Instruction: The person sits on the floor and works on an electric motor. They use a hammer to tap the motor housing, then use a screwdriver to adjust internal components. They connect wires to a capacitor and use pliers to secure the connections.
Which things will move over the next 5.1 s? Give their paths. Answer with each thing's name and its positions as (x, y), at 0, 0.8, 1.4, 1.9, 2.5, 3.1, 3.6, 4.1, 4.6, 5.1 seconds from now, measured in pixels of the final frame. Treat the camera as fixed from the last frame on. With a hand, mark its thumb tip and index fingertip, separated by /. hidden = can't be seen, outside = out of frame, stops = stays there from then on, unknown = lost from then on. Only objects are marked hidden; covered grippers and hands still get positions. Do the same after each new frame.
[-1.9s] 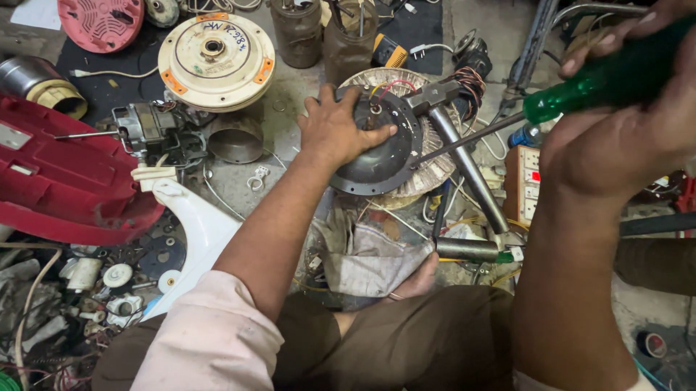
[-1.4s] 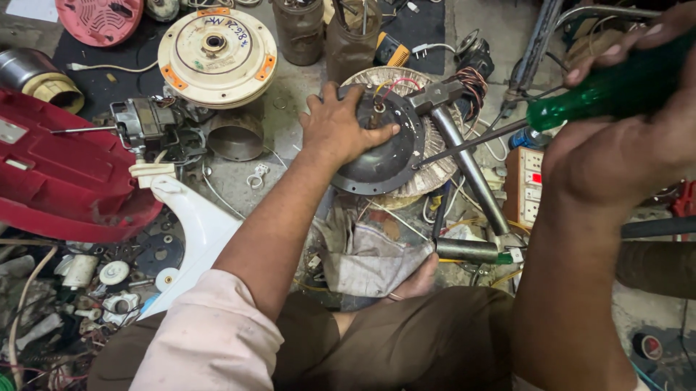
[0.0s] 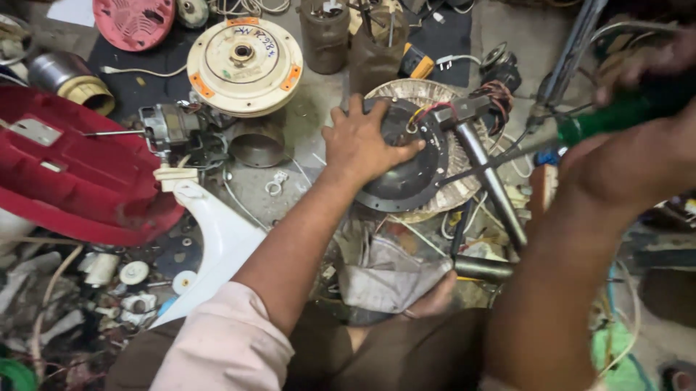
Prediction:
long green-handled screwdriver: (574, 130) (561, 132) (561, 125) (562, 126) (574, 118) (636, 150) (615, 152) (582, 138) (576, 151) (561, 141)
left hand: (420, 151)/(384, 103) (421, 150)/(383, 104) (419, 152)/(385, 105) (419, 152)/(383, 103) (420, 150)/(380, 106) (418, 148)/(381, 62) (421, 151)/(384, 104) (419, 152)/(380, 108) (421, 153)/(380, 109) (421, 152)/(384, 113)
right hand: outside/(648, 86) (683, 63)/(647, 91) outside/(670, 72) outside/(660, 72) outside/(648, 85) outside outside outside/(671, 114) outside/(658, 133) outside/(662, 105)

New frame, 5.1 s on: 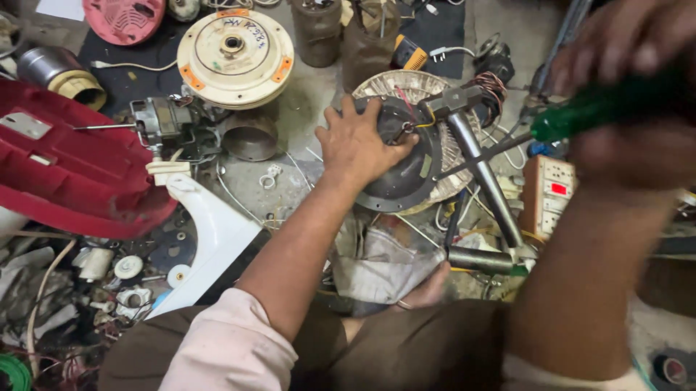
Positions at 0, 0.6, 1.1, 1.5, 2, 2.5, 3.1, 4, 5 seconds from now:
long green-handled screwdriver: (547, 127) (545, 137) (623, 168) (452, 165) (447, 162) (447, 160) (607, 162) (580, 171) (548, 173)
left hand: (413, 144)/(376, 104) (412, 145)/(371, 108) (406, 142)/(387, 122) (397, 130)/(396, 112) (397, 130)/(388, 119) (414, 154)/(384, 90) (420, 147)/(379, 101) stops
right hand: outside/(645, 89) (657, 43)/(601, 99) outside/(681, 135) (436, 159)/(448, 140) (433, 159)/(441, 143) (432, 155)/(440, 139) (693, 116)/outside (684, 138)/(683, 123) outside/(664, 147)

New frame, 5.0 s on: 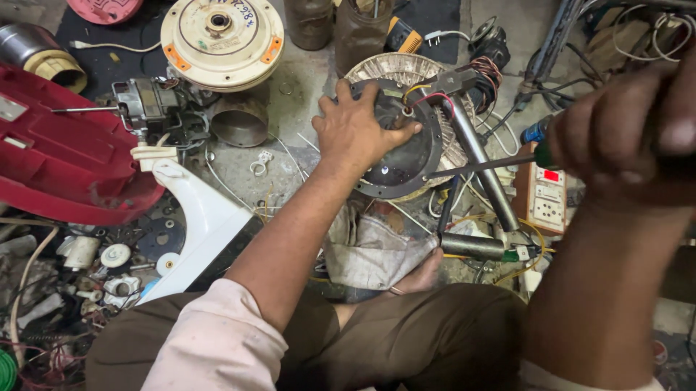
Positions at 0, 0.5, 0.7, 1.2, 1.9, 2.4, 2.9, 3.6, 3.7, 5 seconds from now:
black ceiling fan motor: (388, 139) (389, 140) (390, 139) (390, 139) (385, 138) (385, 138) (380, 137) (383, 138) (383, 138) (296, 185)
long green-handled screwdriver: (544, 155) (567, 152) (563, 153) (555, 164) (558, 155) (556, 139) (386, 250) (373, 286) stops
steel hammer: (472, 141) (472, 141) (472, 141) (472, 141) (472, 141) (472, 141) (472, 141) (464, 130) (460, 125) (376, 238)
left hand: (417, 135)/(374, 88) (416, 135)/(371, 89) (416, 134)/(372, 87) (416, 136)/(376, 89) (415, 132)/(376, 83) (410, 134)/(369, 88) (397, 118)/(394, 102) (409, 114)/(376, 90) (408, 123)/(364, 61) (302, 179)/(312, 149)
right hand: outside/(661, 128) (652, 147)/(678, 159) (632, 170)/(675, 164) (693, 123)/(618, 113) outside/(667, 91) outside (373, 251)/(374, 239) (448, 122)/(467, 100) (437, 126)/(460, 103) (361, 233)/(370, 210)

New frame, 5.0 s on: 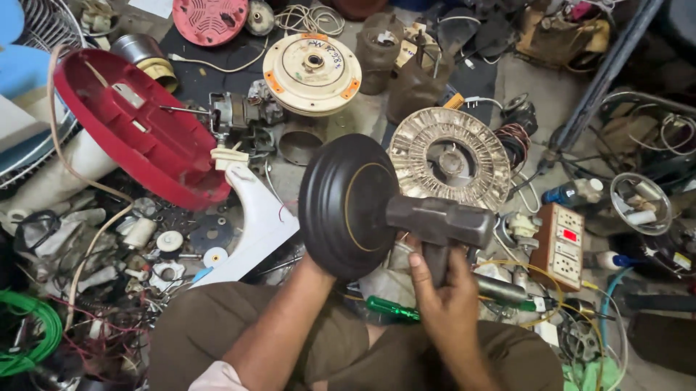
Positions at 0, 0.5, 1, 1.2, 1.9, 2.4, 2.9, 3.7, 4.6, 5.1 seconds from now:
black ceiling fan motor: (350, 206) (423, 165) (437, 168) (436, 167) (437, 168) (547, 231) (481, 360) (461, 171) stops
steel hammer: (437, 258) (389, 290) (394, 328) stops
left hand: (359, 202)/(369, 178) (433, 154)/(397, 121) (418, 136)/(410, 117) (424, 133)/(410, 112) (424, 186)/(402, 156) (470, 324)/(451, 163) (462, 346)/(456, 196) (421, 153)/(410, 145) (414, 151)/(408, 136) (425, 134)/(422, 123)
right hand: (411, 257)/(419, 238) (396, 315)/(384, 279) (442, 260)/(438, 223) (465, 158)/(478, 130) (530, 99)/(508, 124) outside outside (506, 115)/(506, 142) (482, 134)/(488, 127) (485, 131)/(483, 140)

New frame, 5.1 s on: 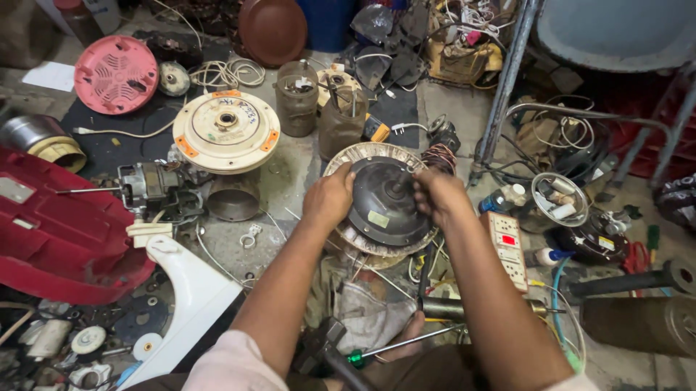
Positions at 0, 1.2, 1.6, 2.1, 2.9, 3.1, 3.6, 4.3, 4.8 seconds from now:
white plastic capacitor holder clip: (250, 238) (250, 238) (250, 238) (276, 242) (317, 248) (335, 274) (316, 301) (355, 314) (346, 355)
left hand: (354, 171)/(350, 160) (397, 179)/(400, 161) (408, 181)/(399, 164) (259, 230)/(260, 211) (314, 236)/(323, 245) (336, 260)/(344, 272) (330, 291)/(339, 292) (347, 315)/(353, 306) (344, 372)/(355, 362)
right hand: (406, 161)/(407, 169) (402, 208)/(401, 180) (417, 210)/(418, 199) (471, 209)/(473, 198) (335, 257)/(337, 225) (349, 281)/(354, 258) (361, 317)/(368, 292) (430, 384)/(435, 371) outside

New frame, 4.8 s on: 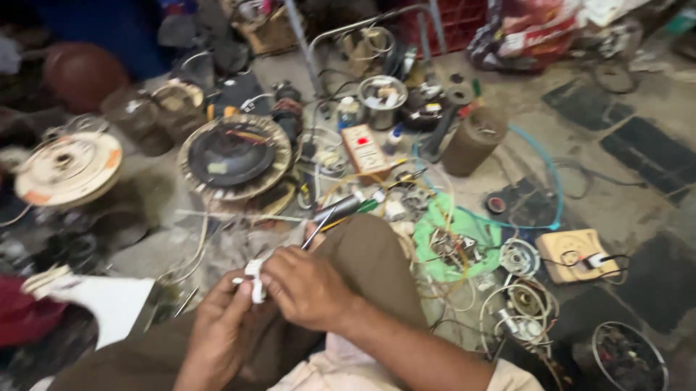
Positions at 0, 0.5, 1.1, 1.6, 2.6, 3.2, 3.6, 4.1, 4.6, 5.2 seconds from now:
white plastic capacitor holder clip: (256, 280) (141, 285) (211, 215) (249, 176) (233, 144) stops
small yellow screwdriver: hidden hidden (299, 101) (282, 167) (265, 142) (284, 131) (280, 166) (275, 166) (273, 158) (272, 158)
left hand: (246, 286)/(254, 276) (118, 296)/(130, 283) (201, 216)/(210, 211) (238, 165)/(244, 168) (235, 133)/(232, 131) (240, 152)/(231, 134) (243, 151)/(232, 136) (243, 151)/(230, 135) stops
right hand: (265, 281)/(270, 275) outside (291, 105)/(280, 101) (263, 181)/(263, 167) (248, 149)/(248, 137) (270, 125)/(270, 124) (289, 164)/(291, 157) (266, 169)/(266, 155) (271, 159)/(276, 160) (273, 157)/(276, 162)

